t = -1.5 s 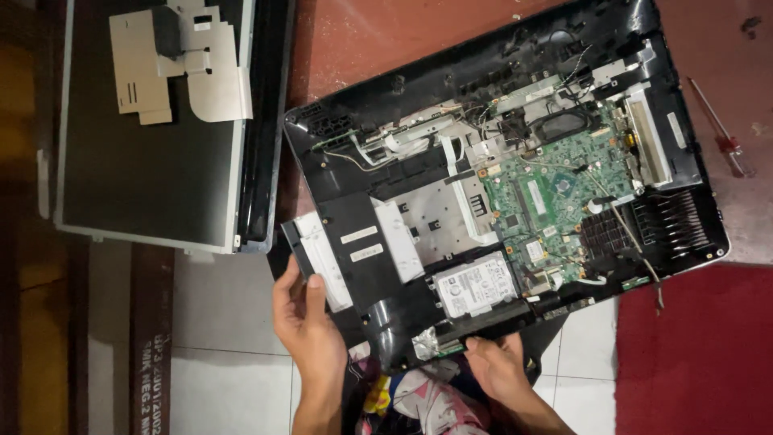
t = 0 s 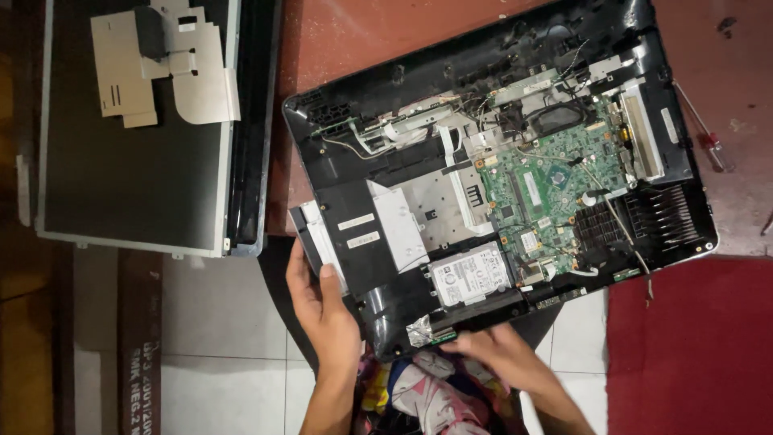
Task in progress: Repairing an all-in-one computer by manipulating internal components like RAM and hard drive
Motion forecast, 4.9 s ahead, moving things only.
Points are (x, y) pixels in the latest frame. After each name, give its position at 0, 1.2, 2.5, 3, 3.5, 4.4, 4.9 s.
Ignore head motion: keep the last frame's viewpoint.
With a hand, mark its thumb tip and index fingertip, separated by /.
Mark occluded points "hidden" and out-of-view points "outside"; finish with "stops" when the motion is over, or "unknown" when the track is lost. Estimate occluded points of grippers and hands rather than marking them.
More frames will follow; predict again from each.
silver optical disc drive: (362, 234) (383, 231) (428, 217) (431, 216) stops
left hand: (322, 268)/(299, 240) (347, 270)/(316, 246) (353, 268)/(324, 232) (356, 266)/(312, 228) stops
right hand: (459, 338)/(475, 351) (431, 227)/(428, 192) (521, 217)/(507, 159) (526, 219)/(507, 167) (541, 222)/(507, 178) (525, 231)/(500, 180) (524, 221)/(515, 192)

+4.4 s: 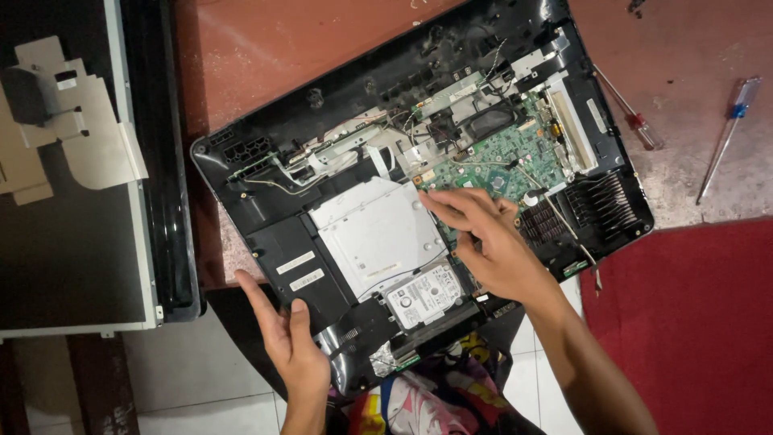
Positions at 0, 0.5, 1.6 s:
right hand: (463, 242)/(429, 195) (460, 232)/(445, 206) (465, 231)/(441, 207)

